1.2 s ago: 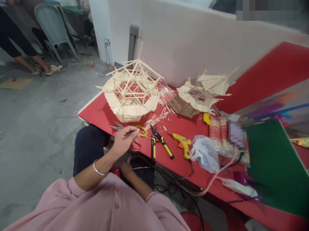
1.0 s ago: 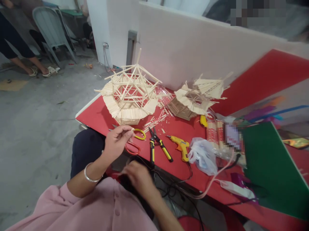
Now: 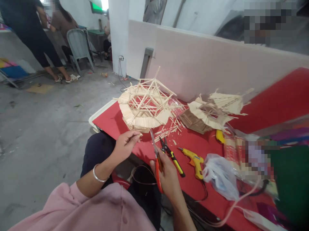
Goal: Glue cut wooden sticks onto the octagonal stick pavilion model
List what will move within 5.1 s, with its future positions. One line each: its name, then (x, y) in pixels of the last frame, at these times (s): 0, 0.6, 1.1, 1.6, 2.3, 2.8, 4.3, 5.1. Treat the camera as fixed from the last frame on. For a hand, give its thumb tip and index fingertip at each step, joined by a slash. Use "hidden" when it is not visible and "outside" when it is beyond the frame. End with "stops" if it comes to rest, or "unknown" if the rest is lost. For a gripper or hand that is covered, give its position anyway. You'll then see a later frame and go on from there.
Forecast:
scissors with red and yellow handles: (156, 156) (178, 153) (179, 150) (178, 149) (177, 148) (179, 151) (170, 123) (172, 125)
short wooden stick: (139, 135) (158, 133) (161, 132) (162, 132) (161, 131) (167, 131) (141, 118) (151, 109)
left hand: (140, 136)/(141, 138) (160, 134)/(159, 141) (163, 133)/(161, 140) (165, 133)/(165, 138) (165, 133)/(161, 139) (168, 132)/(162, 139) (141, 117)/(143, 122) (144, 111)/(142, 99)
right hand: (150, 159)/(153, 146) (164, 158)/(165, 142) (166, 157)/(167, 142) (166, 156)/(167, 141) (167, 153)/(170, 141) (170, 155)/(172, 143) (170, 126)/(171, 126) (159, 107)/(157, 118)

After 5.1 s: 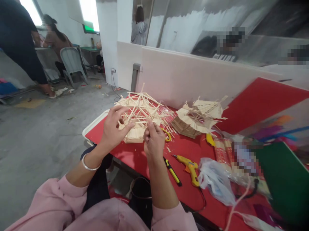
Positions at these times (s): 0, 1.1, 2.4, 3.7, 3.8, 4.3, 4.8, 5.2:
yellow hot glue gun: (189, 166) (212, 147) (135, 133) stops
short wooden stick: (141, 121) (118, 104) (123, 111) stops
left hand: (134, 123)/(131, 112) (126, 107)/(124, 106) (126, 109)/(126, 110) stops
right hand: (148, 119)/(147, 129) (202, 155)/(199, 154) (142, 141)/(140, 129) (143, 142)/(140, 127) (143, 142)/(140, 129) stops

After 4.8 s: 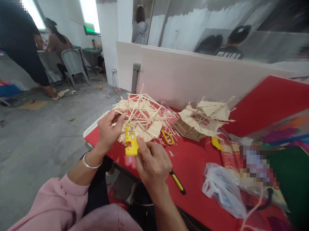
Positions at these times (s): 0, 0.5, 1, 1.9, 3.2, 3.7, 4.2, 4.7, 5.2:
yellow hot glue gun: (131, 140) (132, 139) (159, 135) stops
short wooden stick: (124, 116) (122, 115) (136, 113) (145, 115) hidden (143, 115) stops
left hand: (125, 115)/(125, 114) (124, 114)/(125, 113) (135, 115)/(139, 113) (140, 114)/(144, 115) unknown
right hand: (142, 149)/(138, 137) (142, 147)/(140, 136) (160, 144)/(163, 134) (163, 143)/(165, 134) stops

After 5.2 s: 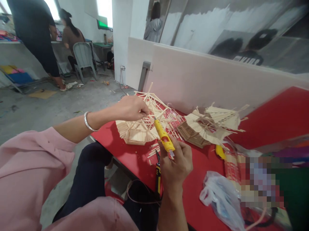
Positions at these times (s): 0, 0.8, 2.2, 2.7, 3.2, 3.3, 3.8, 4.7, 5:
yellow hot glue gun: (164, 136) (171, 130) (172, 129) (172, 129) (173, 132) (173, 132) (174, 133) (174, 133) (186, 129)
left hand: (141, 114)/(147, 117) (141, 115)/(144, 119) (138, 115)/(142, 120) stops
right hand: (164, 144)/(168, 135) (166, 137)/(171, 144) (168, 136)/(173, 142) (167, 137)/(173, 141) (168, 139)/(174, 146) (169, 139)/(174, 146) (169, 138)/(175, 146) (169, 139)/(174, 146) (179, 136)/(183, 145)

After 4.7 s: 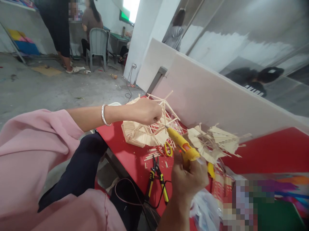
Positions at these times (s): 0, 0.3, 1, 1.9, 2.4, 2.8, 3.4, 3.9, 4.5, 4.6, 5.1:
yellow hot glue gun: (183, 144) (196, 143) (198, 146) (195, 150) (194, 150) (171, 143) (160, 138) (168, 143) stops
left hand: (151, 118)/(151, 122) (151, 118)/(151, 122) (153, 118)/(154, 122) (158, 121)/(157, 124) (156, 124)/(156, 125) (160, 123)/(163, 122) (162, 121)/(165, 117) (163, 117)/(159, 116) (163, 120)/(159, 116) (163, 121)/(159, 117) (161, 122)/(161, 119)
right hand: (177, 148)/(180, 157) (188, 148)/(187, 157) (192, 151)/(191, 158) (191, 157)/(188, 161) (190, 157)/(187, 160) (164, 147)/(167, 152) (157, 141)/(160, 141) (162, 144)/(166, 146) stops

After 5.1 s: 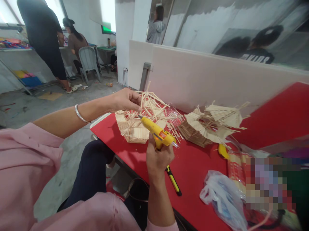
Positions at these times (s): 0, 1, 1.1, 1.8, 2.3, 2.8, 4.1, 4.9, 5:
yellow hot glue gun: (157, 132) (156, 132) (156, 132) (157, 131) (155, 127) (153, 125) stops
right hand: (152, 135)/(156, 136) (151, 134)/(155, 134) (151, 134)/(155, 134) (151, 134)/(156, 133) (147, 131)/(156, 131) (147, 128)/(154, 131) (153, 132)/(153, 133) stops

